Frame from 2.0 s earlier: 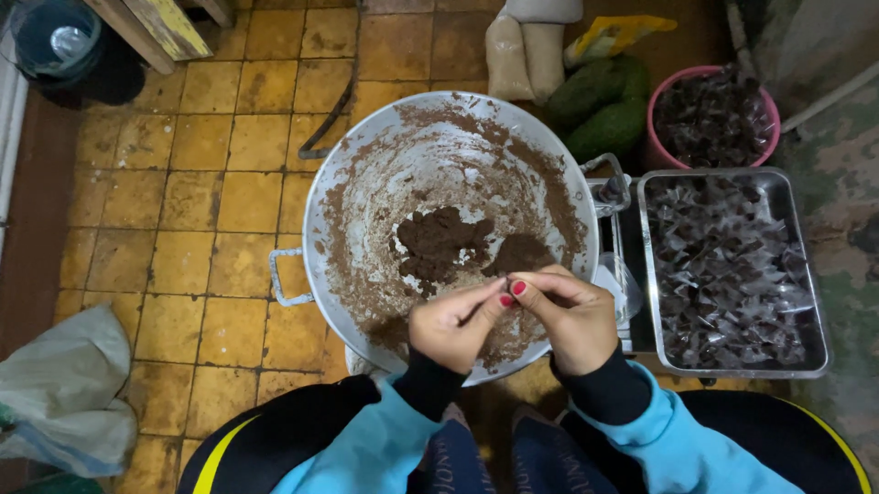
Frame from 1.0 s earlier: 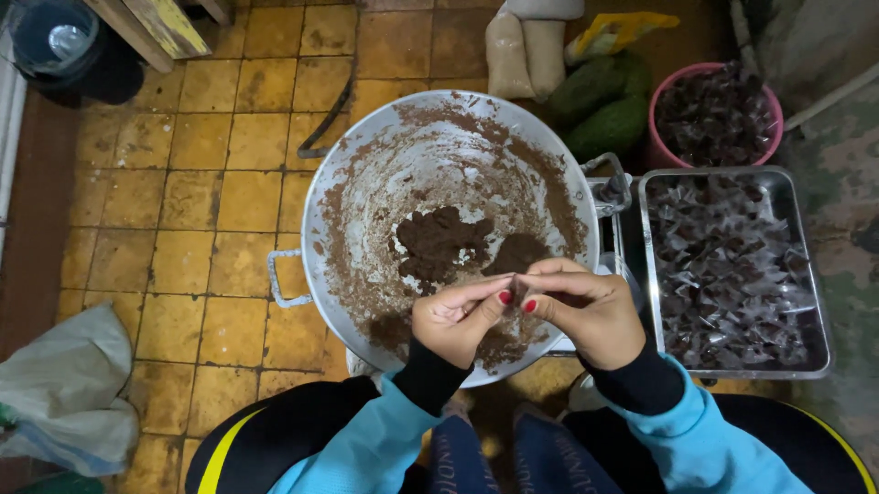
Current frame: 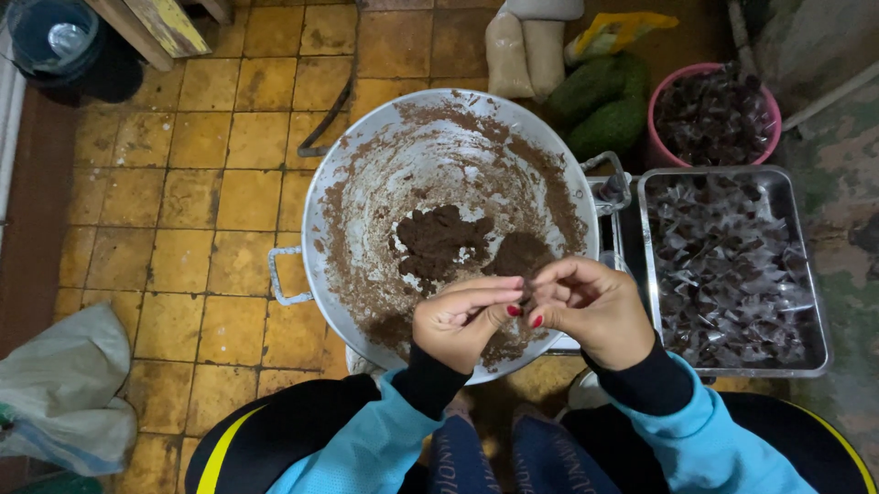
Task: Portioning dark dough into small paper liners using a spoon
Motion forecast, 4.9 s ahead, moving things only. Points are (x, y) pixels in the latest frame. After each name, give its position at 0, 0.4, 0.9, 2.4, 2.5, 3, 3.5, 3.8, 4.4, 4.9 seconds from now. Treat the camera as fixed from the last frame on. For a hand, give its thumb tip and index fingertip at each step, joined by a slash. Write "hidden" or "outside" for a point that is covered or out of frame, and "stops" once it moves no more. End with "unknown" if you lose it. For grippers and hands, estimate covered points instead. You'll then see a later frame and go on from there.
clear plastic wrapper for dough: (527, 295) (527, 297) (521, 286) (521, 290) (523, 293) (520, 303) (518, 302) (527, 294) (562, 295) (594, 311)
left hand: (511, 307)/(514, 293) (511, 307)/(513, 297) (506, 300)/(509, 283) (510, 301)/(510, 290) (509, 303)/(512, 292) (509, 307)/(511, 299) (506, 304)/(510, 296) (508, 300)/(494, 273) (543, 306)/(532, 266) (579, 321)/(578, 288)
right hand: (533, 314)/(536, 287) (529, 319)/(527, 295) (536, 300)/(528, 276) (533, 305)/(530, 284) (535, 308)/(533, 290) (530, 312)/(526, 296) (529, 316)/(526, 294) (553, 312)/(556, 259) (582, 308)/(588, 270) (606, 327)/(613, 301)

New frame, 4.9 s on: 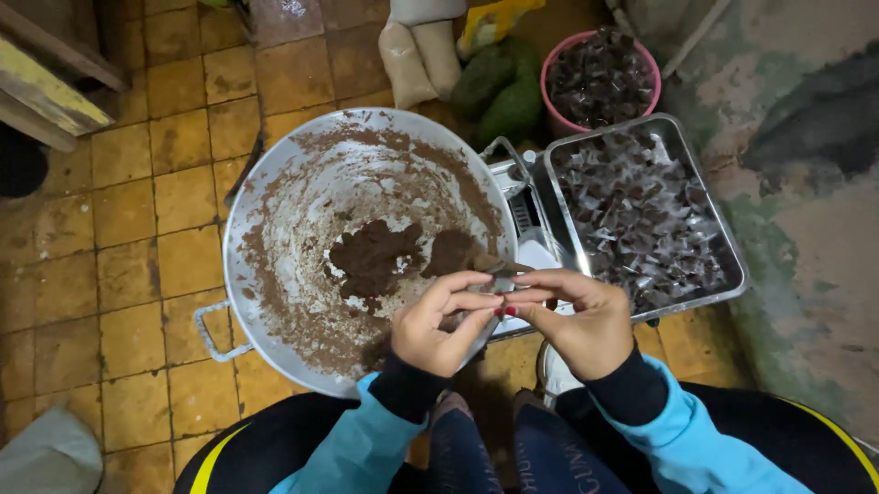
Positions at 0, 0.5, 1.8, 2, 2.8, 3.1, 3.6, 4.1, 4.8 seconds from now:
clear plastic wrapper for dough: hidden hidden (532, 261) (529, 263) (510, 250) (494, 285) (389, 270) (342, 282) (320, 280)
metal spoon: hidden hidden hidden hidden hidden hidden hidden (429, 300) (395, 293)
left hand: (489, 308)/(481, 276) (496, 313)/(470, 238) (481, 327)/(488, 301) (479, 324)/(488, 303) (476, 298)/(476, 266) (477, 307)/(479, 296) (367, 282)/(370, 270) (333, 292)/(317, 269) (309, 293)/(303, 276)
right hand: (519, 306)/(519, 280) (521, 316)/(505, 302) (538, 283)/(539, 262) (533, 266)/(540, 275) (534, 253)/(515, 240) (498, 310)/(482, 321) (484, 287)/(480, 284) (448, 293)/(453, 287) (433, 296)/(406, 278)

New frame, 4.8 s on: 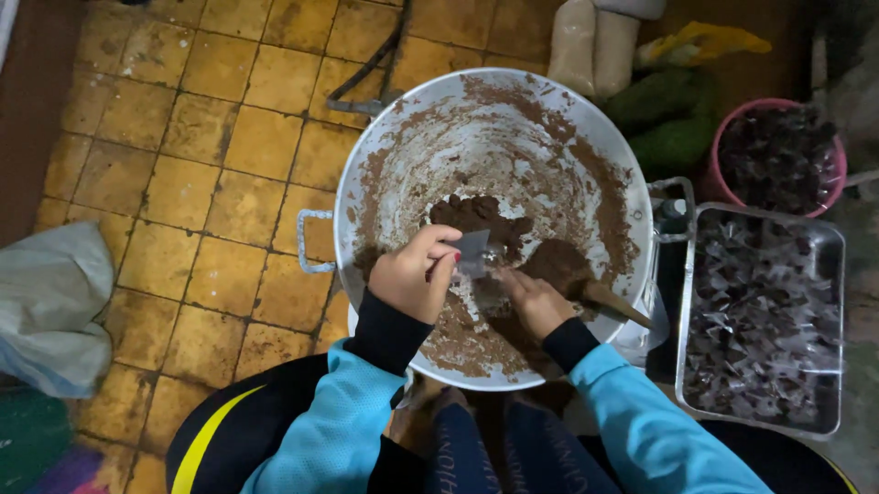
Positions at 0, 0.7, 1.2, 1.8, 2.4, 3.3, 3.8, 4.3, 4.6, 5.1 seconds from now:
clear plastic wrapper for dough: (470, 247) (456, 246) (439, 249) (453, 261) (438, 256) (450, 256) (452, 258) (450, 265) (449, 263) (456, 261)
metal spoon: (483, 276) (512, 280) (535, 280) (493, 268) (510, 283) (488, 303) (488, 297) (485, 301) (487, 298) (514, 275)
left hand: (452, 255)/(453, 235) (443, 254)/(446, 240) (422, 257)/(430, 242) (430, 265)/(444, 258) (422, 263)/(429, 248) (430, 256)/(446, 256) (430, 263)/(454, 244) (426, 265)/(448, 254) (427, 267)/(447, 251) (430, 265)/(453, 245)
right hand: (520, 296)/(503, 267) (537, 277)/(528, 273) (593, 287)/(570, 281) (517, 287)/(499, 266) (558, 281)/(540, 278) (523, 345)/(512, 319) (522, 348)/(512, 323) (524, 351)/(507, 327) (525, 350)/(508, 329) (545, 324)/(538, 301)

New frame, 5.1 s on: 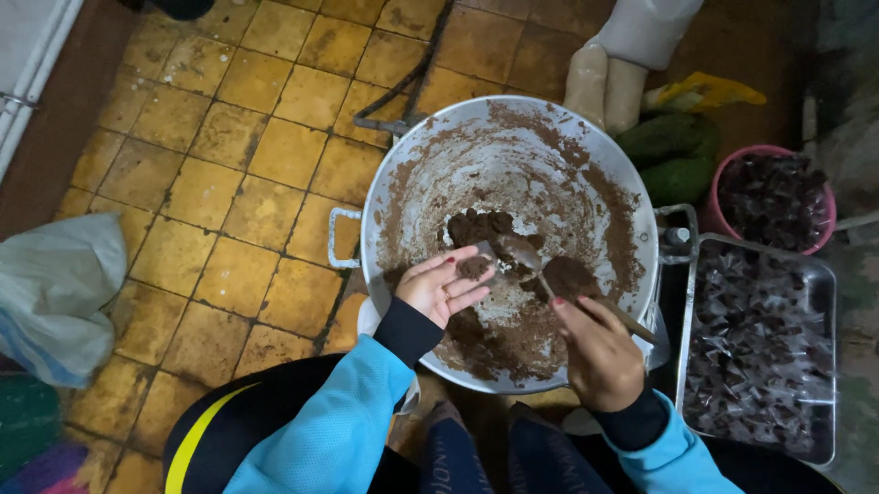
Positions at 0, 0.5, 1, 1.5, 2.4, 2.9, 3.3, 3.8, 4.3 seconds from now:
clear plastic wrapper for dough: (475, 263) (476, 266) (478, 269) (477, 265) (505, 297) (511, 311) (513, 312) (516, 315) (517, 323)
metal spoon: (536, 269) (525, 277) (527, 276) (561, 274) (527, 349) stops
left hand: (451, 266)/(473, 249) (446, 261)/(470, 249) (451, 265)/(472, 252) (450, 268)/(471, 247) (475, 298)/(500, 277) (483, 308)/(509, 294) (496, 323)/(518, 290) (518, 336)/(516, 271) (519, 345)/(532, 295)
right hand: (560, 322)/(555, 297) (561, 330)/(544, 308) (566, 329)/(545, 304) (595, 301)/(583, 282) (535, 325)/(542, 309) (539, 329)/(542, 315) (533, 328)/(537, 317) (533, 331)/(538, 323) (532, 330)/(534, 325)

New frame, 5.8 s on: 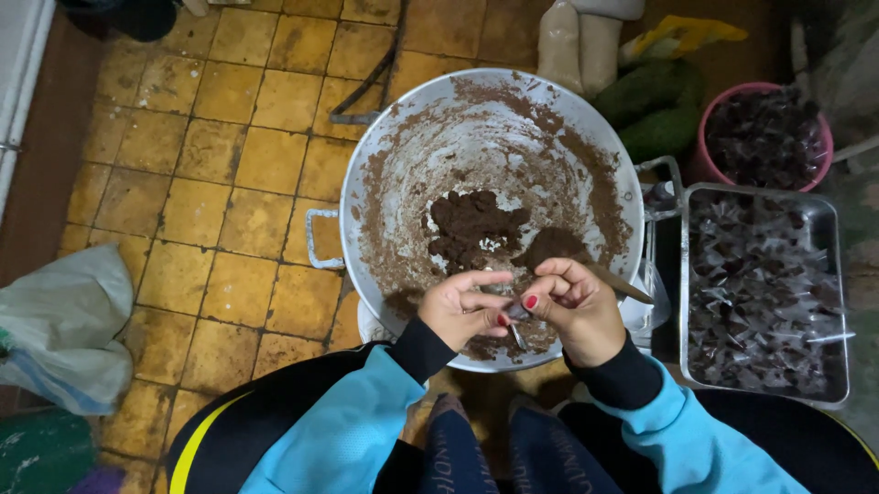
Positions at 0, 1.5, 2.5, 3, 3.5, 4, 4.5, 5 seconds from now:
clear plastic wrapper for dough: (516, 303) (516, 296) (511, 310) (512, 312) (520, 324) (516, 336) (514, 324) (514, 300)
left hand: (501, 311)/(508, 275) (473, 284)/(495, 276) (494, 310)/(499, 301) (496, 312)/(499, 297) (503, 320)/(510, 309) (503, 333)/(507, 324) (504, 317)/(505, 310) (496, 307)/(495, 299)
right hand: (533, 296)/(537, 274) (536, 294)/(529, 291) (532, 309)/(529, 301) (530, 313)/(527, 305) (532, 321)/(528, 311) (528, 331)/(523, 323) (516, 327)/(514, 298) (530, 311)/(527, 290)

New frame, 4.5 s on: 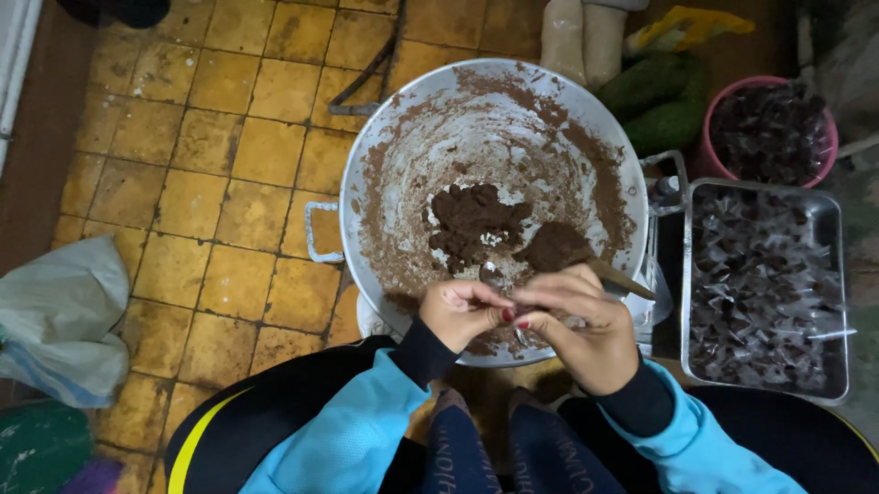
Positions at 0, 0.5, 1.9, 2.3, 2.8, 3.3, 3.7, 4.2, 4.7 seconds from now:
clear plastic wrapper for dough: (518, 318) (518, 294) (518, 301) (523, 292) (518, 289) (501, 266) (481, 253) (483, 260) (488, 264)
metal spoon: (496, 281) (496, 281) (496, 281) (496, 281) (508, 306) (538, 250) (533, 247) (521, 270) (531, 269)
left hand: (508, 311)/(508, 305) (500, 302)/(499, 293) (500, 306)/(500, 298) (499, 301)/(499, 294) (488, 291)/(489, 285) (478, 275)/(475, 268) (466, 262)/(465, 258) stops
right hand: (521, 322)/(519, 293) (533, 306)/(531, 284) (527, 316)/(543, 273) (560, 285)/(542, 277) (510, 326)/(525, 317) (576, 268)/(572, 254) (623, 274)/(604, 251) (634, 283)/(592, 259) (633, 286)/(605, 267)

